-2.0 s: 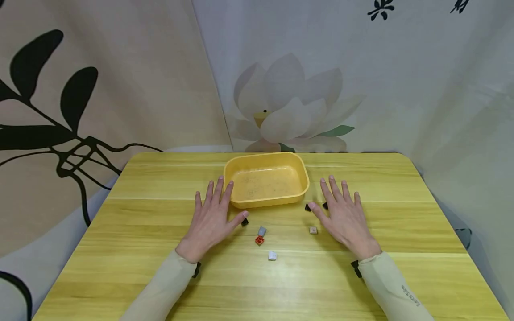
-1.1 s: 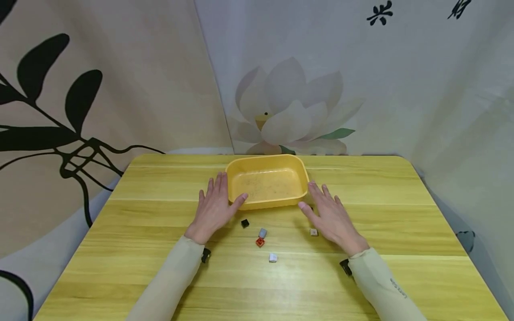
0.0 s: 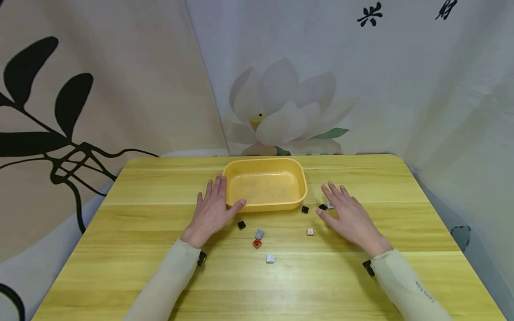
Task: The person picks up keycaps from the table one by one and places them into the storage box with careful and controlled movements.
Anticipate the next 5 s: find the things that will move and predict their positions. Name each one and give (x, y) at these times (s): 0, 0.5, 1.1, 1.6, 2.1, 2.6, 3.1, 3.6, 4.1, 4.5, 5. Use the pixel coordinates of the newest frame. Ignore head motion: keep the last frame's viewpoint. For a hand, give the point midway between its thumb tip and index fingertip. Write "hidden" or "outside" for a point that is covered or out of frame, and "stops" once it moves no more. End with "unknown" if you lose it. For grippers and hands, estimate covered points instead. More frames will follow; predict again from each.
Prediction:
white keycap: (330, 207) (330, 207) (332, 209) (334, 204) (316, 194) (292, 188) (281, 187) (279, 189) (278, 191) stops
right hand: (315, 198) (317, 204) (323, 210) (324, 204) (308, 194) (283, 190) (272, 187) (273, 190) (272, 189) (283, 178) (311, 179)

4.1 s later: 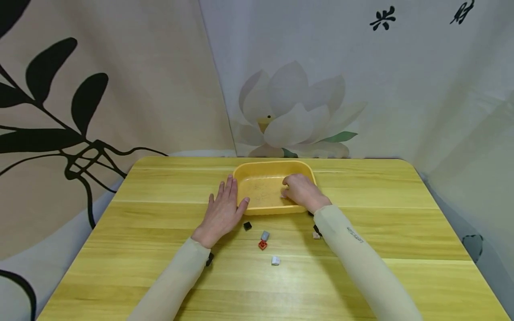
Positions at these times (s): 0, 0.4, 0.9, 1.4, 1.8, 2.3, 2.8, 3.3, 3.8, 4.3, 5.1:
black keycap: (330, 211) (330, 211) (330, 211) (330, 211) (330, 211) (330, 211) (330, 213) (333, 212) (334, 208) (335, 200) (312, 188)
right hand: (279, 190) (291, 180) (318, 182) (322, 194) (316, 202) (317, 212) (320, 214) (324, 213) (326, 209) (325, 201) (303, 189)

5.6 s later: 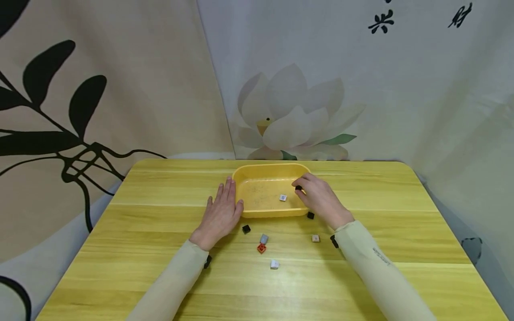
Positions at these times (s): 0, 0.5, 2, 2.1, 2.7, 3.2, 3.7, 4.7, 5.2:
black keycap: (299, 188) (292, 188) (289, 193) stops
right hand: (289, 189) (284, 189) (287, 184) (290, 185) (299, 193) (298, 211) (288, 238) (305, 246) (309, 245)

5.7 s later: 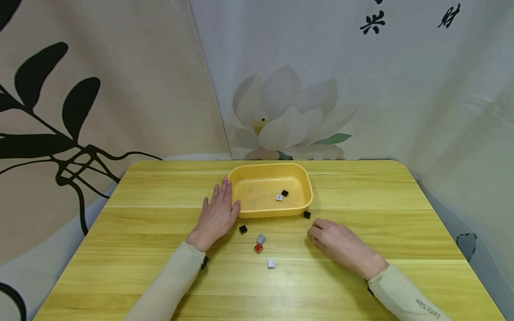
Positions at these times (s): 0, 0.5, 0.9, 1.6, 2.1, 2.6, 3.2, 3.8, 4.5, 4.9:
pale pink keycap: (310, 236) (308, 228) (308, 219) (306, 195) (290, 187) (280, 185) hidden hidden (268, 193) (268, 193)
right hand: (306, 238) (302, 230) (302, 221) (299, 198) (283, 190) (271, 188) (261, 189) (262, 191) (268, 181) (284, 182)

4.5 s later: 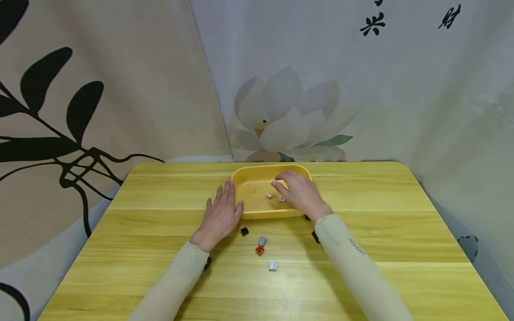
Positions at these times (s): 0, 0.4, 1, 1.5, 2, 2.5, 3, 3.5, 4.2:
right hand: (269, 183) (285, 183) (300, 195) (304, 210) (306, 220) (301, 225) (299, 225) (299, 225) (304, 229)

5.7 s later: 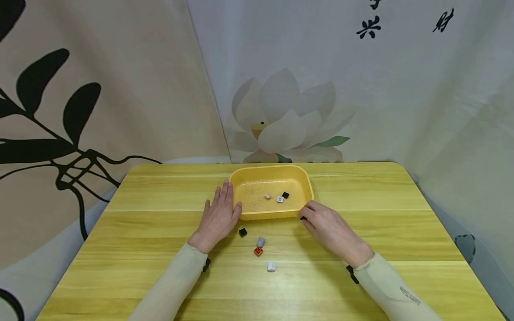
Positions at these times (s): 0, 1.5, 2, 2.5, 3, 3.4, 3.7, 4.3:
black keycap: (304, 218) (277, 189) (276, 190) (275, 190) (275, 194) stops
right hand: (296, 221) (268, 192) (268, 191) (266, 191) (270, 188) (275, 192) (273, 201) (263, 231)

